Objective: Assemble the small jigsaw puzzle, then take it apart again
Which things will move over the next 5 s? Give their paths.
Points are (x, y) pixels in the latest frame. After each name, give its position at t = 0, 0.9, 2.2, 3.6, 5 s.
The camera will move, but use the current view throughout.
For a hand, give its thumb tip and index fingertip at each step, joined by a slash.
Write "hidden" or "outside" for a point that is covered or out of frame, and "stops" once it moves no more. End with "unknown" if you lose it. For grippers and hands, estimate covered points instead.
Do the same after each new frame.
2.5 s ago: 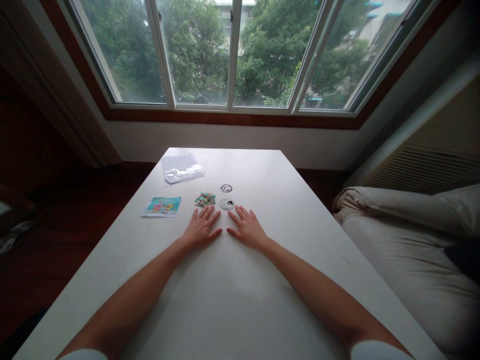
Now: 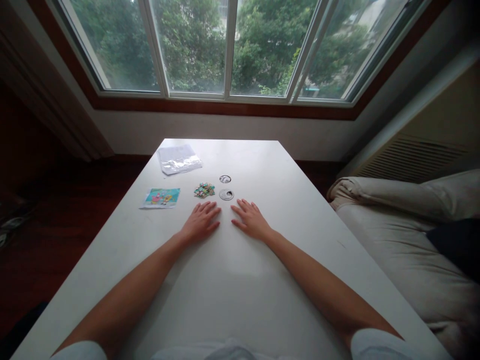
left hand: (219, 223)/(222, 210) (225, 224)/(225, 205) (223, 220)/(224, 204) (225, 222)/(224, 204) (218, 190)/(213, 180)

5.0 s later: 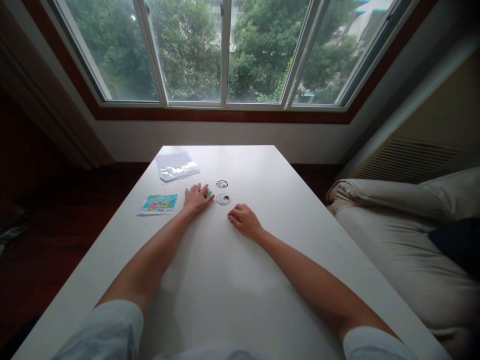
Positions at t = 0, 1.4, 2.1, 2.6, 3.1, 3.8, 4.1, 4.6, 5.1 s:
pile of colorful jigsaw puzzle pieces: (203, 195) (220, 224) (219, 226) (216, 224) (217, 224) stops
left hand: (213, 195)/(208, 185) (220, 222)/(220, 208) (210, 215)/(215, 210) (207, 209)/(210, 205) (206, 203)/(211, 202) (212, 211)/(214, 211) (211, 209)/(213, 211) (207, 208)/(209, 209) (207, 214)/(208, 213)
right hand: (230, 217)/(229, 218) (227, 214)/(226, 213) (229, 216)/(226, 216) (228, 219)/(228, 216) (228, 217)/(228, 217) (235, 207)/(234, 207) (235, 210)/(231, 210) (233, 214)/(232, 214) (239, 206)/(236, 205)

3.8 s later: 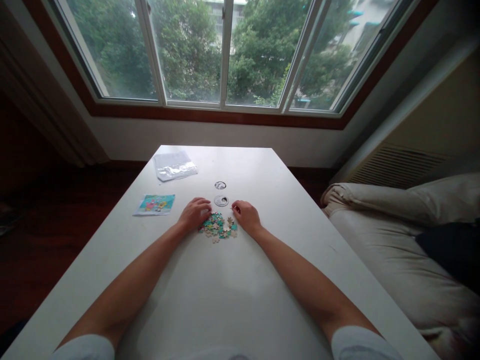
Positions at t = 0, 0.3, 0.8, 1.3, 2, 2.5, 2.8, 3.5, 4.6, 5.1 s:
left hand: (210, 212)/(212, 212) (210, 211)/(211, 212) (205, 209)/(207, 210) (206, 215)/(207, 214) (203, 210)/(204, 210) (205, 214)/(206, 215) (211, 216)/(214, 215) (217, 220)/(221, 216) (222, 227)/(226, 222) (223, 228)/(227, 224)
right hand: (234, 209)/(232, 209) (233, 212)/(230, 211) (231, 215)/(230, 216) (238, 208)/(235, 207) (232, 210)/(232, 211) (232, 214)/(231, 213) (232, 213)/(230, 213) (232, 211)/(233, 211) (238, 221)/(235, 218) (243, 214)/(243, 213)

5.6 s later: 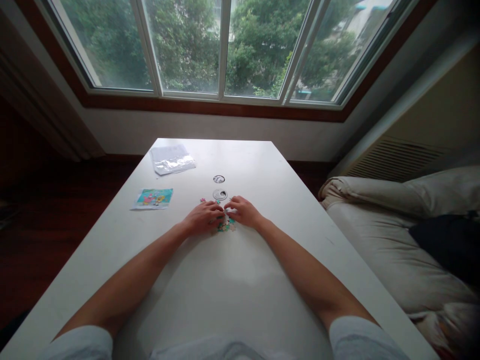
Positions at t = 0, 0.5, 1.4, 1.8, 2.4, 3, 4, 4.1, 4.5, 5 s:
left hand: (221, 220)/(225, 219) (221, 216)/(225, 217) (221, 216)/(225, 217) (220, 216)/(225, 210) (217, 211)/(221, 206) (216, 209)/(220, 208) (218, 212)/(222, 213) (219, 210)/(222, 212) (210, 202)/(215, 200) (217, 213)/(221, 212)

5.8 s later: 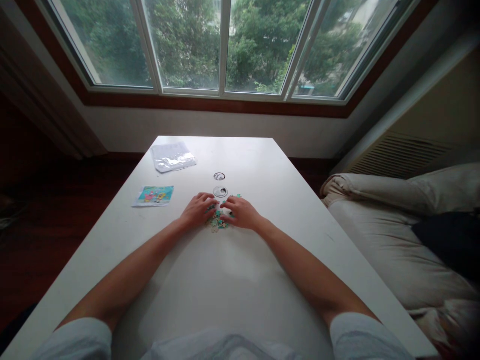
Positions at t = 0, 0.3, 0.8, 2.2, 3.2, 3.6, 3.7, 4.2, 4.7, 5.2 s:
left hand: (215, 211)/(219, 204) (210, 218)/(215, 210) (214, 234)/(220, 216) (213, 230)/(220, 223) (212, 221)/(216, 208) (213, 224)/(218, 222) (213, 225)/(218, 222) (212, 224)/(217, 223) (211, 221)/(218, 219) (209, 225)/(215, 223)
right hand: (222, 219)/(222, 210) (218, 221)/(219, 214) (224, 217)/(223, 211) (224, 215)/(226, 214) (225, 211)/(223, 205) (225, 207)/(225, 208) (225, 207)/(226, 208) (226, 211)/(226, 211) (229, 210)/(228, 210) (227, 226)/(228, 221)

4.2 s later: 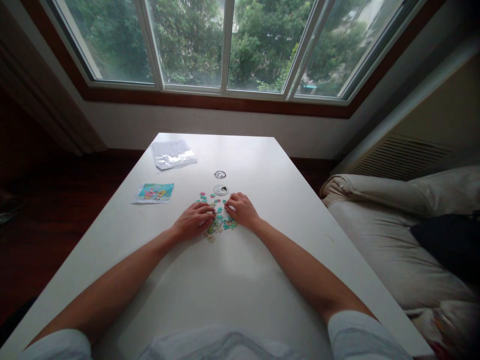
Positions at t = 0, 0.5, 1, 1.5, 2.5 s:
left hand: (212, 221)/(218, 220) (211, 218)/(218, 215) (210, 221)/(215, 220) (212, 232)/(215, 225) (209, 224)/(210, 224)
right hand: (226, 208)/(227, 208) (230, 207)/(228, 207) (227, 223)/(229, 218) (232, 210)/(233, 206) (236, 210)/(237, 211)

